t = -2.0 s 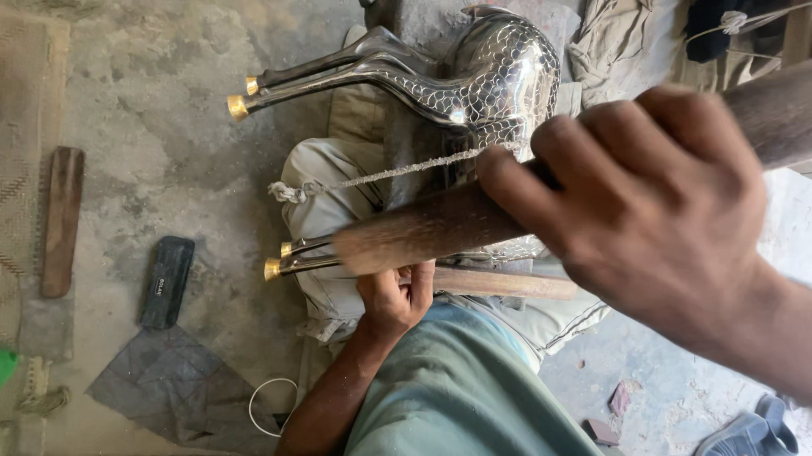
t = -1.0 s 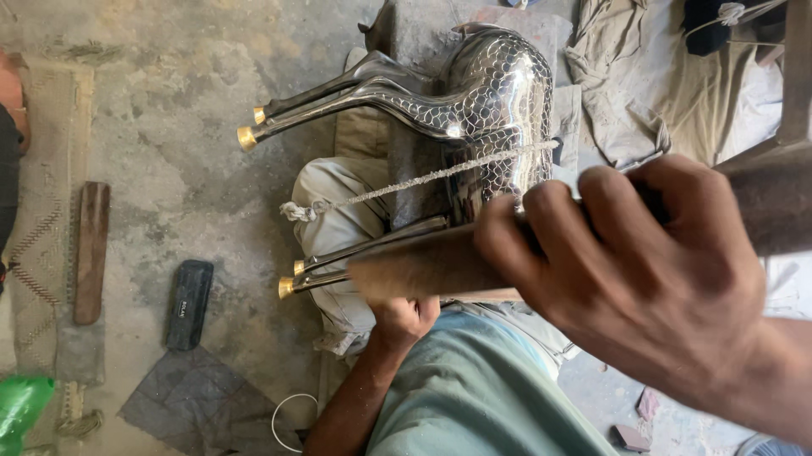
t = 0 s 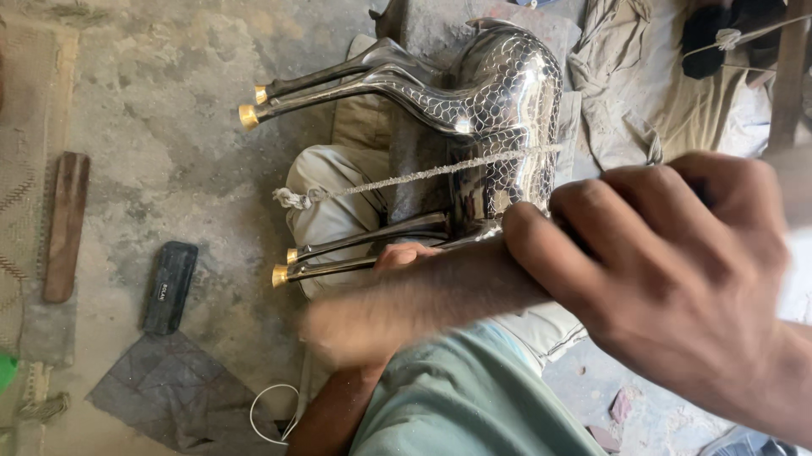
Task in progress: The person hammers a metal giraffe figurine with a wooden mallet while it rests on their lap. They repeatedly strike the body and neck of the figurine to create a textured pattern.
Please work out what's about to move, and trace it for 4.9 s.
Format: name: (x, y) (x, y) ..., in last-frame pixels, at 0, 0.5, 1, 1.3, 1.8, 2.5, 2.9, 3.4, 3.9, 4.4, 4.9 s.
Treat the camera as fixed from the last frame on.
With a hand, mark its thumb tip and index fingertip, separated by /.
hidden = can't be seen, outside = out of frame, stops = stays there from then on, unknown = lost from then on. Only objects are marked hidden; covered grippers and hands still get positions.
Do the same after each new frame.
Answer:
dark wooden mallet bat: (558, 260) (565, 259) (536, 251) (562, 229) (576, 241) (566, 257) (567, 269) (552, 287) (544, 252) (670, 175) (679, 200)
small wooden-handled chisel: hidden hidden hidden hidden hidden hidden hidden (366, 286) (322, 290) (269, 295) (358, 248)
left hand: (433, 270)/(426, 261) (422, 273)/(415, 267) (437, 276)/(416, 247) (429, 274)/(412, 249) (423, 273)/(413, 251) (417, 270)/(413, 258) (430, 282)/(423, 263) (412, 271)/(398, 268) (416, 272)/(401, 261) (308, 286)/(272, 282) (384, 248)/(353, 226)
right hand: (553, 226)/(544, 198) (559, 254)/(540, 207) (548, 254)/(509, 184) (530, 218)/(518, 192) (533, 219)/(513, 193) (538, 244)/(525, 219) (542, 249)/(533, 220) (566, 281)/(542, 231) (538, 240)/(517, 202) (635, 229)/(663, 218) (630, 250)/(662, 225)

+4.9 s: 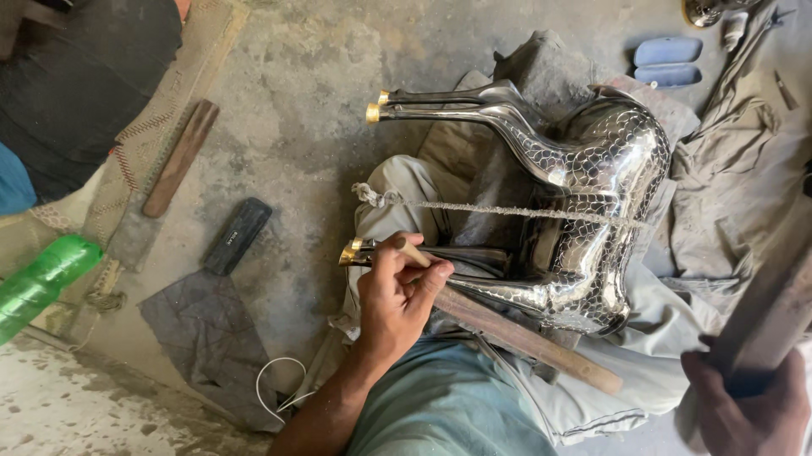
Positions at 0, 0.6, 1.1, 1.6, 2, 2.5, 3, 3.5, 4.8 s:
dark wooden mallet bat: (761, 323) (549, 270) (572, 262) (548, 247) (524, 254) (498, 279) (534, 253) (523, 265) (696, 273)
small wooden-handled chisel: (419, 257) hidden hidden hidden hidden hidden hidden hidden (240, 307)
left hand: (442, 266)/(421, 236) (446, 290)/(437, 278) (449, 287)/(441, 278) (446, 279)/(436, 268) (442, 287)/(434, 283) (454, 288)/(445, 271) (443, 287)/(439, 273) (444, 283)/(436, 270) (277, 292)/(244, 290)
right hand: (689, 357)/(734, 344) (606, 271)/(570, 197) (597, 260)/(547, 197) (571, 241)/(526, 186) (565, 255)/(525, 186) (534, 241)/(494, 183) (557, 263)/(536, 215) (547, 270)/(509, 215) (678, 303)/(712, 268)

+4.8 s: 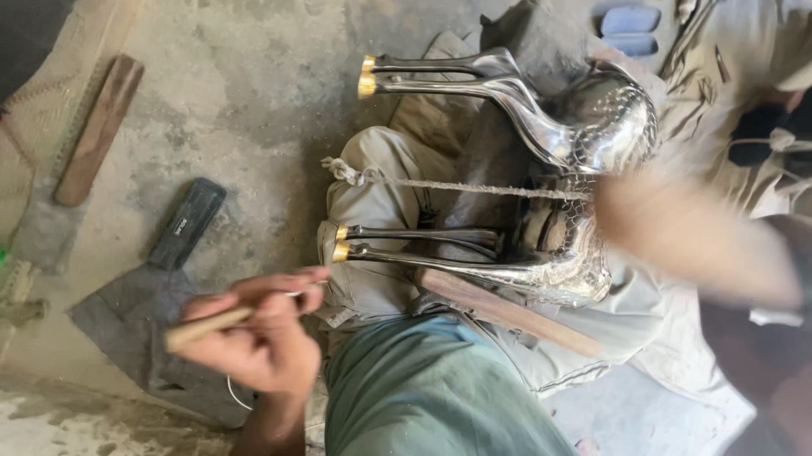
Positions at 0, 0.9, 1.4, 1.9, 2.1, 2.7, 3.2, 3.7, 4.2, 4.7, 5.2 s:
dark wooden mallet bat: (704, 247) (672, 358) (667, 360) (654, 350) (658, 348) (650, 346) (745, 305) (734, 330) (731, 318) (742, 325) (730, 322)
small wooden-handled chisel: (235, 317) (576, 321) (512, 267) (522, 292) (500, 296) (600, 319) (592, 307) (580, 308) (586, 305) stops
left hand: (278, 295)/(236, 295) (567, 323)/(570, 318) (512, 277)/(501, 270) (515, 294)/(520, 278) (519, 304)/(512, 288) (608, 333)/(613, 302) (606, 325)/(596, 304) (595, 325)/(578, 313) (600, 325)/(590, 302) stops
right hand: (685, 276)/(720, 242) (638, 355)/(647, 354) (631, 361)/(638, 358) (618, 352)/(627, 354) (618, 352)/(625, 354) (622, 359)/(633, 354) (768, 353)/(805, 314) (764, 348)/(743, 298) (761, 342)/(749, 297) (768, 345)/(759, 296) (762, 348)/(759, 290)

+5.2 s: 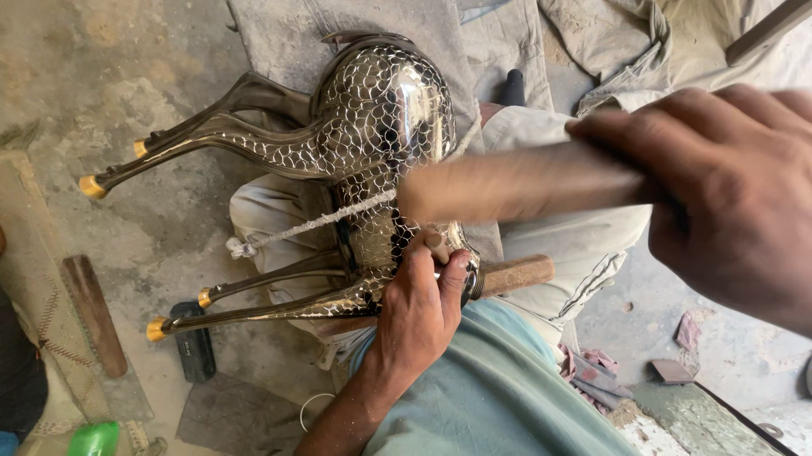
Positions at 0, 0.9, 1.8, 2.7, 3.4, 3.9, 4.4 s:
dark wooden mallet bat: (590, 174) (614, 197) (633, 127) (595, 204) (591, 190) (616, 250) (595, 270)
small wooden-handled chisel: (436, 246) (440, 256) (438, 264) (439, 269) (439, 275) (441, 285) (411, 310)
left hand: (465, 259)/(443, 240) (465, 268)/(441, 244) (465, 272)/(443, 257) (464, 277)/(442, 262) (466, 283)/(444, 271) (464, 290)/(443, 264) (438, 312)/(421, 298)
right hand: (653, 181)/(596, 114) (674, 191)/(597, 145) (652, 210)/(647, 134) (663, 217)/(611, 158) (620, 235)/(612, 155) (664, 273)/(626, 208) (641, 288)/(637, 225)

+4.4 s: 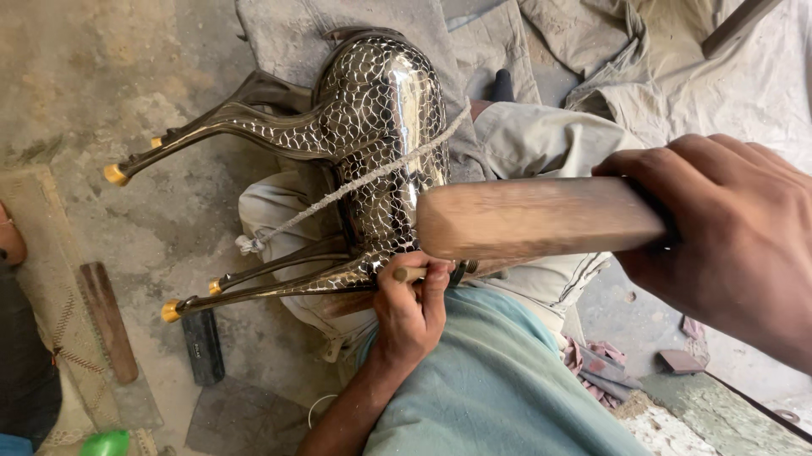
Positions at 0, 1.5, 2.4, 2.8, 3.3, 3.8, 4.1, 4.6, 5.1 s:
dark wooden mallet bat: (584, 215) (556, 292) (538, 318) (549, 310) (564, 318) (567, 269) (602, 247) (633, 147) (557, 231)
small wooden-handled chisel: (414, 274) (422, 285) (420, 294) (422, 298) (419, 302) (417, 306) (415, 309) (255, 323) (361, 332)
left hand: (439, 274)/(422, 262) (446, 276)/(442, 257) (444, 270)/(436, 275) (451, 281)/(442, 271) (431, 277)/(420, 279) (445, 283)/(433, 271) (443, 294)/(428, 285) (273, 310)/(245, 308) (367, 313)/(351, 304)
right hand: (628, 229)/(618, 167) (572, 284)/(543, 243) (578, 291)/(550, 236) (580, 291)/(560, 240) (565, 283)/(552, 241) (585, 261)/(565, 225) (610, 246)/(591, 198) (592, 170)/(611, 180) (475, 258)/(467, 201)

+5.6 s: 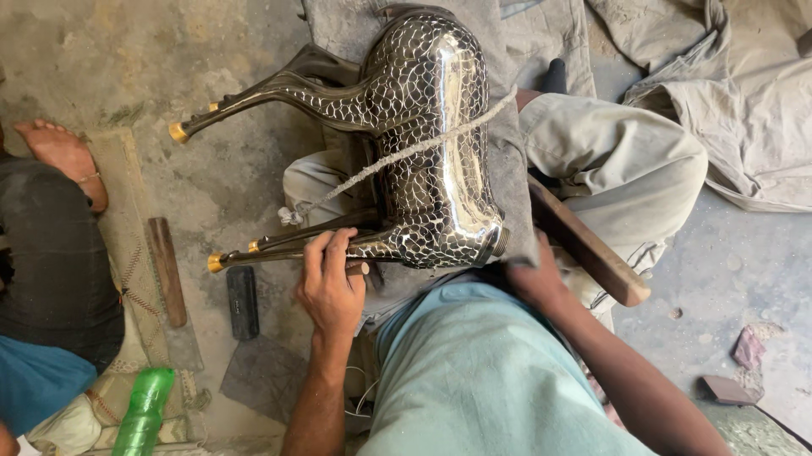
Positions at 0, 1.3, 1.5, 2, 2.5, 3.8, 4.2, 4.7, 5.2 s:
dark wooden mallet bat: (581, 238) (581, 238) (581, 238) (581, 238) (581, 238) (742, 201) (615, 106) (631, 5) (584, 48)
small wooden-handled chisel: (358, 269) (365, 275) (368, 267) (377, 273) (375, 271) (452, 203) (459, 191) stops
light brown flat wooden stick: hidden (507, 211) (510, 203) (515, 200) (504, 221) (529, 196) stops
left hand: (356, 255)/(350, 227) (349, 254)/(363, 227) (371, 271)/(366, 228) (353, 268)/(370, 224) (360, 266)/(373, 225) (479, 214)/(454, 183) (483, 205)/(465, 193) (482, 201)/(463, 195) (482, 203)/(463, 187)
right hand: (485, 230)/(473, 192) (504, 222)/(501, 179) (513, 222)/(516, 169) (549, 204)/(527, 175) (559, 205)/(537, 172) (716, 247)/(744, 219) (644, 162)/(655, 94) (643, 88)/(640, 9) (637, 97)/(631, 19)

